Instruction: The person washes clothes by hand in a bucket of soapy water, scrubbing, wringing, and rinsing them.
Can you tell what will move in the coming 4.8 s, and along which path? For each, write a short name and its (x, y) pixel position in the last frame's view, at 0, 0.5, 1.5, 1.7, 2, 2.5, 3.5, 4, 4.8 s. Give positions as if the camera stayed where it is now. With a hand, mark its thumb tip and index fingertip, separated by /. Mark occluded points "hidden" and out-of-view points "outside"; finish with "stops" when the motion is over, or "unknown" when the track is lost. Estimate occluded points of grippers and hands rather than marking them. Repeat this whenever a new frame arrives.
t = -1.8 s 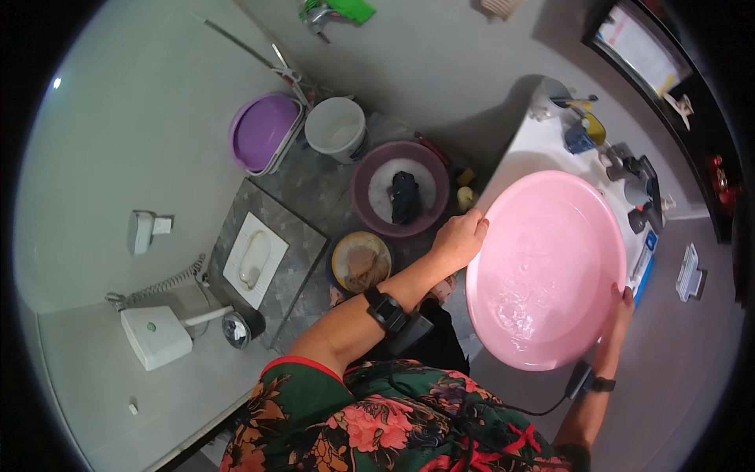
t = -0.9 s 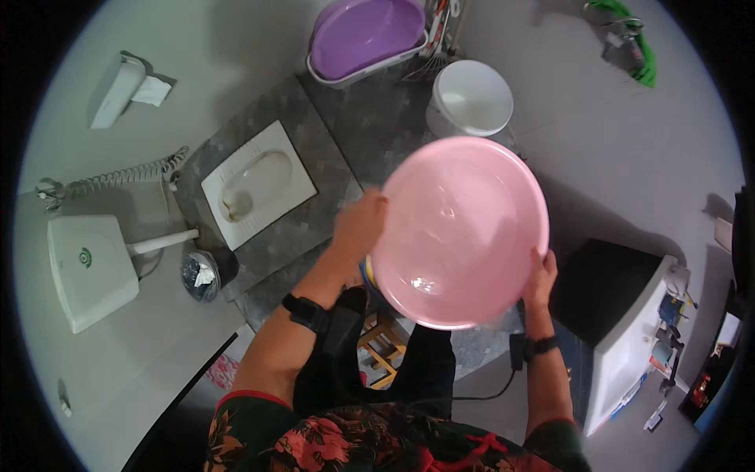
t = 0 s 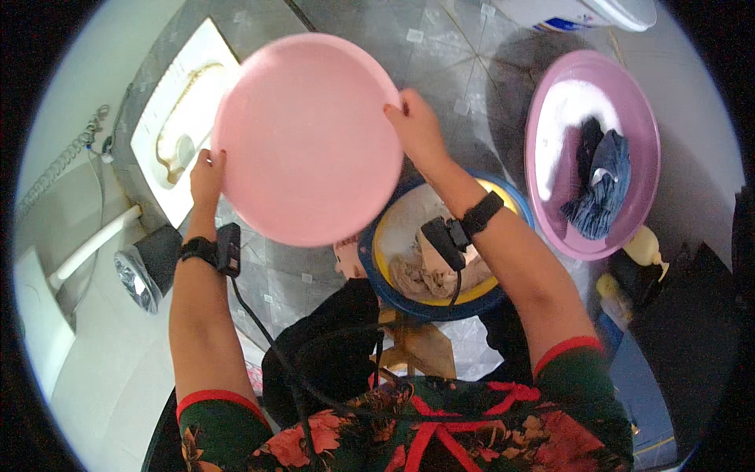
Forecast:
cream white garment: hidden hidden hidden hidden hidden hidden (466, 213) (467, 217) (448, 203)
tan beige garment: (431, 267) (431, 267) (431, 267) (456, 265) (450, 260) (439, 257) (462, 293) (451, 274) (456, 288)
left hand: (223, 151)/(213, 158) (218, 137)/(205, 141) (453, 180)/(464, 161) (448, 238)/(451, 207) (444, 266)/(449, 215) (422, 252)/(419, 234) (440, 259)/(426, 238) (441, 253)/(428, 218) (439, 239)/(419, 231)
right hand: (385, 107)/(397, 110) (401, 107)/(408, 97) (485, 204)/(481, 200) (474, 230)/(479, 199) (452, 253)/(463, 213) (445, 244)/(449, 231) (475, 225)/(483, 212) (484, 206)/(481, 185) (474, 207)/(485, 191)

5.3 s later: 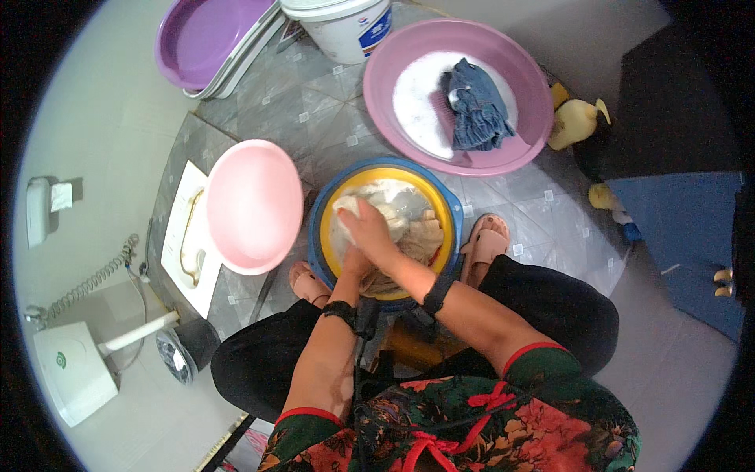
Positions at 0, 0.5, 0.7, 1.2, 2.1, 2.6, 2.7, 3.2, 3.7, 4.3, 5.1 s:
cream white garment: (356, 218) (326, 198) (354, 214) (363, 222) (383, 229) (372, 221) (375, 221) (372, 218) (370, 223) (373, 223) (371, 244)
left hand: (382, 238)/(366, 219) (349, 227)/(340, 214) (348, 231)/(345, 221) (335, 208)/(347, 202) (345, 230)/(352, 234) (376, 236)/(373, 233) (365, 233)/(362, 234) (327, 218)/(335, 213) (324, 214)/(324, 212) (331, 221)/(331, 218) (335, 227)/(343, 237)
right hand: (340, 210)/(347, 207) (311, 197)/(322, 190) (363, 179)/(372, 175) (393, 203)/(397, 214) (412, 203)/(408, 204) (383, 216)/(389, 218) (387, 211)/(399, 213) (397, 191)/(411, 200) (405, 201)/(405, 194) (424, 196)/(422, 194) (373, 242)/(367, 233)

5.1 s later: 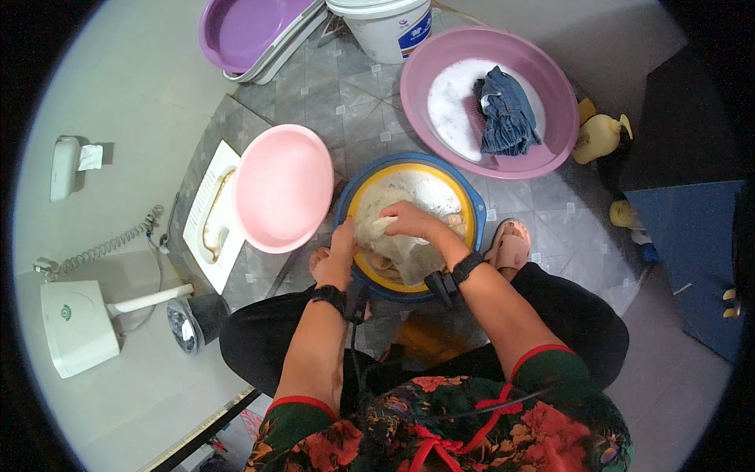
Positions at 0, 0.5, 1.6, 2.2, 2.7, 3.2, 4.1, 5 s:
cream white garment: (386, 236) (397, 221) (401, 225) (397, 232) (404, 225) (392, 219) (413, 214) (403, 226)
left hand: (352, 218)/(359, 229) (366, 222)/(369, 216) (373, 205)/(381, 213) (413, 271)/(414, 270) (392, 239)/(381, 225) (355, 216)/(342, 221) (420, 264)/(415, 247) (367, 248)/(358, 245)
right hand: (388, 233)/(382, 224) (417, 210)/(405, 199) (405, 202)/(388, 199) (403, 236)/(395, 219) (398, 202)/(392, 196) (422, 184)/(422, 176) (436, 200)/(435, 194) (440, 181)/(442, 177)

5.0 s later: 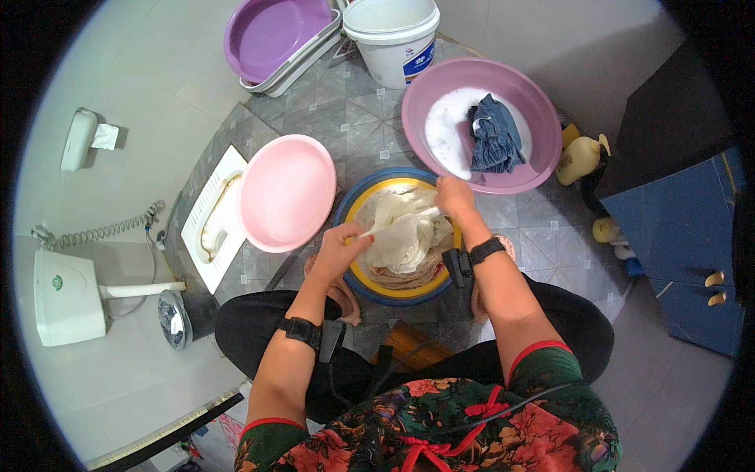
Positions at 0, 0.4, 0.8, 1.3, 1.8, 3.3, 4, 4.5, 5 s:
cream white garment: (405, 229) (410, 226) (400, 229) (378, 209) (350, 176) (406, 229) (376, 197) (376, 203) (405, 213)
left hand: (372, 242)/(363, 240) (391, 269)/(385, 259) (365, 240)/(356, 235) (313, 216)/(312, 216) (253, 183)/(245, 185) (396, 256)/(392, 253) (305, 189)/(315, 179) (336, 197)/(336, 186) (398, 245)/(400, 221)
right hand: (440, 194)/(441, 191) (442, 199)/(438, 199) (432, 195)/(433, 190) (412, 142)/(394, 144) (422, 104)/(379, 110) (415, 240)/(420, 240) (416, 149)/(414, 152) (393, 158)/(403, 152) (417, 229)/(408, 209)

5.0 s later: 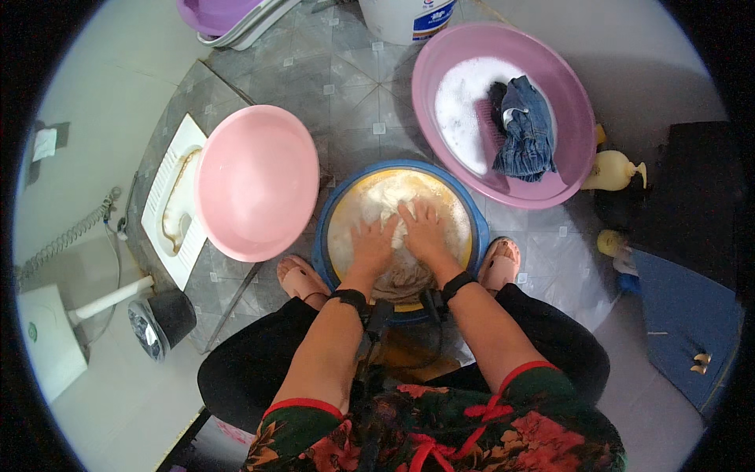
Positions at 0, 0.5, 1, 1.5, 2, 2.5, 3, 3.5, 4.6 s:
cream white garment: (399, 210) (408, 223) (368, 225) (371, 211) (380, 222) (379, 234) (377, 226) (387, 224) (377, 244)
left hand: (389, 247)/(392, 218) (399, 236)/(397, 228) (367, 235)/(369, 212) (367, 215)/(379, 196) (366, 219)/(373, 229) (368, 228)/(375, 222) (355, 218)/(361, 213) (396, 246)/(387, 212) (361, 243)/(367, 233)
right hand: (413, 231)/(403, 205) (419, 240)/(420, 235) (378, 236)/(373, 224) (380, 240)/(396, 194) (386, 225)/(397, 203) (388, 228)/(399, 208) (396, 218)/(410, 203) (408, 230)/(412, 220) (373, 233)/(375, 214)

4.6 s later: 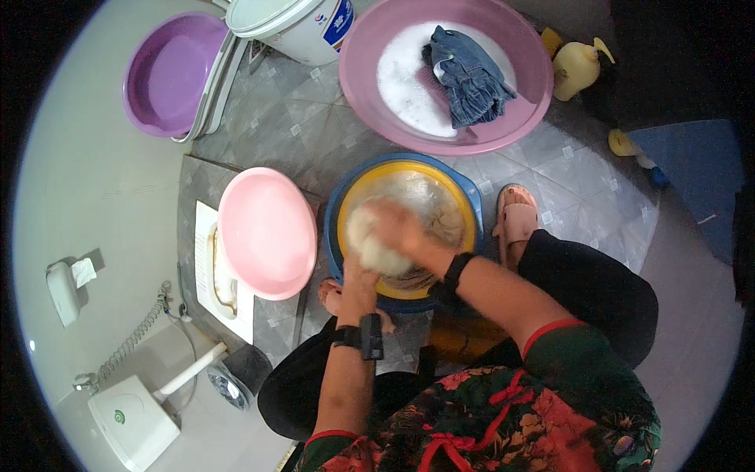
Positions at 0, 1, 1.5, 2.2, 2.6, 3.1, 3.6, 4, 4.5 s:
cream white garment: (377, 241) (397, 221) (380, 211) (373, 232) (372, 233) (376, 211) (394, 227) (365, 231) (382, 239)
left hand: (363, 246)/(369, 235) (408, 237)/(391, 214) (360, 218)/(360, 221) (367, 232)/(374, 222) (367, 232)/(375, 224) (365, 219)/(339, 212) (399, 240)/(388, 219) (357, 224)/(362, 227) (375, 234)/(383, 226)
right hand: (367, 233)/(363, 216) (412, 218)/(412, 208) (398, 211)/(397, 199) (363, 233)/(365, 221) (370, 228)/(371, 215) (410, 200)/(417, 184) (415, 217)/(417, 214) (366, 237)/(360, 224) (377, 225)/(380, 215)

